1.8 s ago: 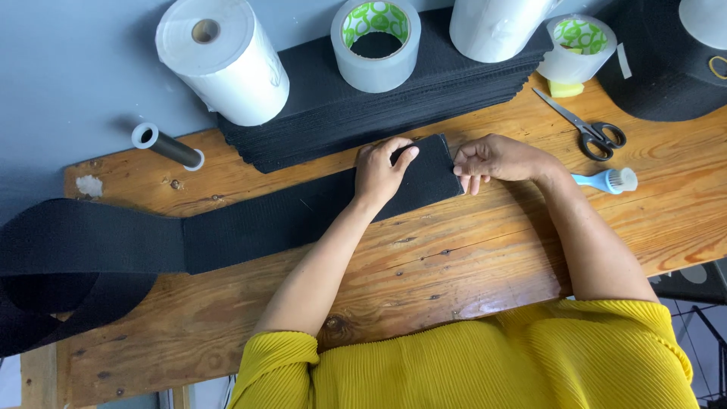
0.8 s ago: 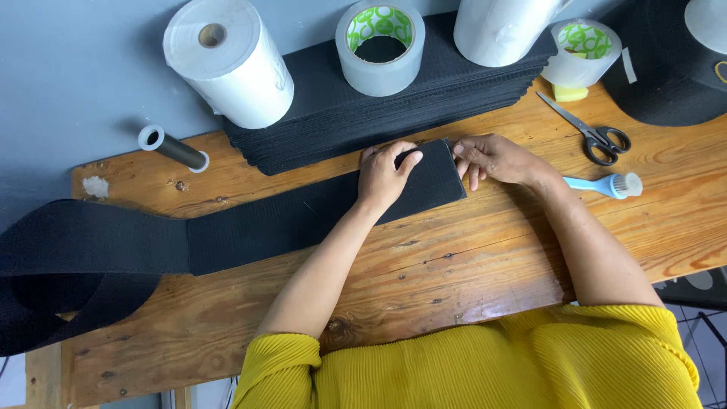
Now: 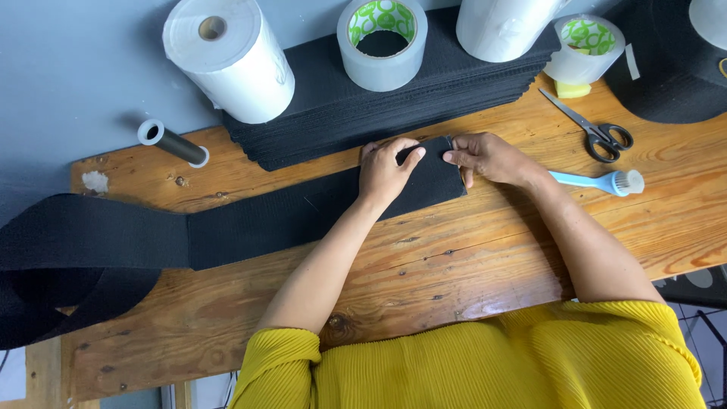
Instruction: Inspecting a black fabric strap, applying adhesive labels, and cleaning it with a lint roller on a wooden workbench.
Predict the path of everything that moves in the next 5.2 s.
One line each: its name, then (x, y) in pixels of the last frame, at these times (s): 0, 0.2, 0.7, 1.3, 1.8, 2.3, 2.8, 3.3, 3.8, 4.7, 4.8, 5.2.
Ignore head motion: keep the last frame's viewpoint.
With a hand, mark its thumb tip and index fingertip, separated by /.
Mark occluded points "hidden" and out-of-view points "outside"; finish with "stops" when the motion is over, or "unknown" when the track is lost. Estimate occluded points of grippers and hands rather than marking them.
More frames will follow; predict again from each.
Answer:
long black fabric strap: (239, 229) (241, 228) (292, 221) (293, 208) stops
left hand: (422, 150)/(417, 143) (424, 149)/(419, 142) (336, 175)/(329, 170) (272, 192)/(266, 186) (256, 192)/(257, 190) (254, 196)/(251, 190) (246, 205)/(250, 190) (250, 205)/(251, 192) stops
right hand: (447, 158)/(459, 170) (452, 158)/(462, 169) (489, 135)/(508, 148) (502, 127)/(517, 143) stops

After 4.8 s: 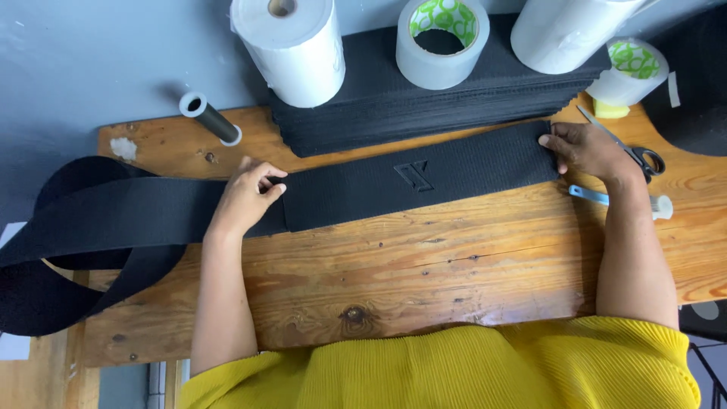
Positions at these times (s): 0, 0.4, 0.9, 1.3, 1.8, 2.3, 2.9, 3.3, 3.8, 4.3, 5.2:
long black fabric strap: (325, 194) (324, 194) (325, 193) (325, 193) (317, 195) (310, 195) (307, 204) (306, 205) (301, 203) stops
left hand: (281, 190)/(283, 179) (280, 186)/(281, 173) (282, 186)/(281, 174) (282, 185)/(285, 175) (274, 185)/(276, 176) (265, 183)/(267, 177) (259, 193)/(263, 182) (257, 196)/(261, 187) (250, 194)/(256, 184) stops
right hand: (541, 138)/(555, 155) (543, 138)/(556, 156) (542, 139)/(554, 154) (542, 139)/(552, 155) (534, 146)/(557, 160) (528, 153)/(550, 165) (527, 162)/(533, 174) (519, 160)/(543, 175) (513, 160)/(534, 176) (517, 162)/(526, 178) (516, 162)/(524, 178)

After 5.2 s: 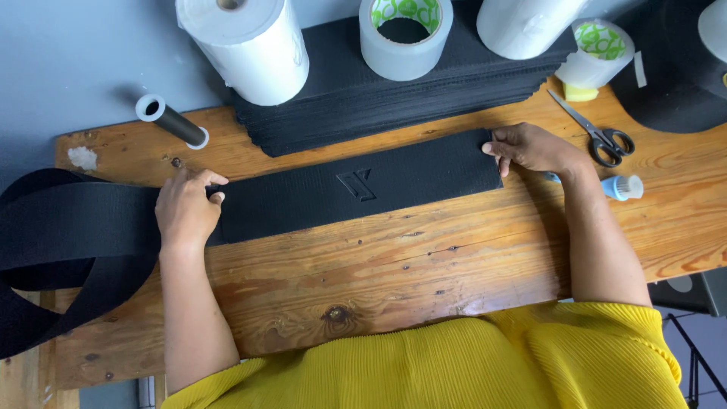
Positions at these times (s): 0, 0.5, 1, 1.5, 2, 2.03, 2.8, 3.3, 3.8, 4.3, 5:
left hand: (218, 194)/(224, 183) (219, 197)/(223, 186) (232, 199)/(231, 186) (425, 213)/(419, 149) (426, 208)/(429, 160) (425, 207)/(430, 160) (424, 207)/(429, 162) (425, 207)/(430, 162) (425, 208)/(431, 162) (425, 207)/(431, 163) (452, 143)/(463, 125)
right hand: (488, 150)/(496, 165) (488, 150)/(498, 165) (488, 150)/(498, 163) (486, 151)/(497, 163) (486, 151)/(495, 164) (485, 151)/(494, 164) (490, 136)/(483, 142) (484, 140)/(477, 131) (482, 142)/(478, 134) (484, 146)/(481, 142) (473, 146)/(469, 142)

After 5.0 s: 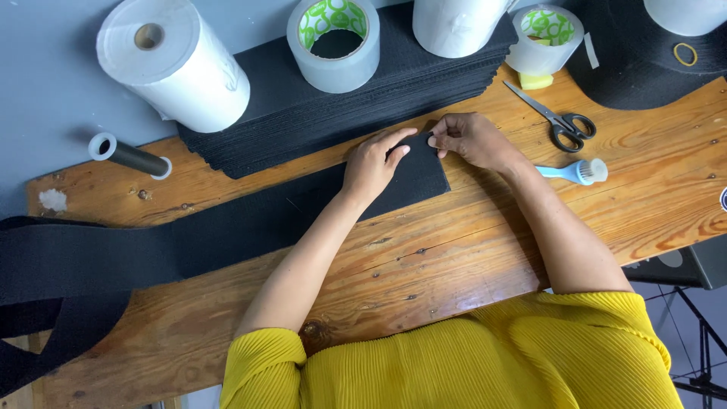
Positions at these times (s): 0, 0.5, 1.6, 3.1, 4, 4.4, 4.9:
left hand: (407, 146)/(416, 128) (405, 150)/(419, 137) (405, 144)/(416, 130) (407, 143)/(418, 131) (410, 142)/(412, 132) (419, 134)/(417, 132) (423, 136)/(419, 132)
right hand: (431, 146)/(428, 142) (433, 142)/(427, 144) (431, 141)/(428, 140) (436, 132)/(431, 140) (437, 161)/(433, 161) (440, 168)/(441, 173) (448, 182)/(455, 187)

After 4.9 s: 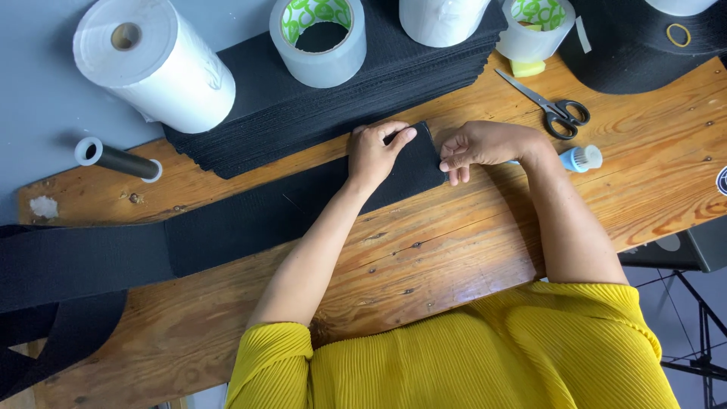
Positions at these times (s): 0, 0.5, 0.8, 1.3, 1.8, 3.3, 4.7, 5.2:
long black fabric strap: (220, 231) (222, 231) (229, 236) (257, 222) (259, 221) (277, 214) (264, 226) (230, 237)
left hand: (414, 128)/(410, 124) (414, 129)/(409, 127) (408, 135)/(406, 127) (285, 186)/(288, 178) (231, 210)/(229, 203) (259, 258)/(241, 200) (237, 272)/(221, 213) (366, 192)/(357, 144)
right hand: (441, 174)/(449, 179) (427, 158)/(438, 162) (430, 156)/(448, 160) (458, 135)/(483, 143) (471, 128)/(497, 138) (485, 123)/(513, 127) (472, 134)/(485, 141) (441, 140)/(458, 147)

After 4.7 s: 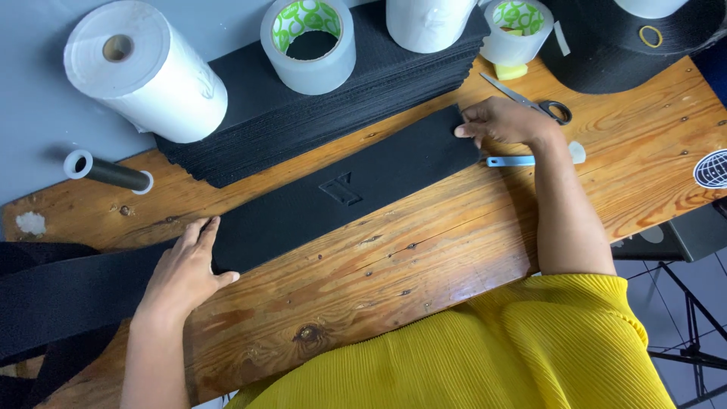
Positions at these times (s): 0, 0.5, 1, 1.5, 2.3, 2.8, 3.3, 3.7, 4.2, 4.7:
long black fabric strap: (259, 229) (225, 242) stops
left hand: (233, 278)/(214, 218) (360, 191)/(349, 144) (410, 135)/(393, 128) (405, 137)/(396, 132) (406, 136)/(397, 132) (408, 134)/(401, 135) (406, 137)/(395, 137) stops
right hand: (460, 132)/(473, 139) (430, 139)/(447, 145) (422, 147)/(439, 153) (425, 148)/(434, 154) (431, 156)/(433, 160) (433, 154)/(440, 161) (437, 161)/(440, 165) (437, 164)/(439, 168) (439, 150)/(438, 156) (437, 138)/(433, 142)

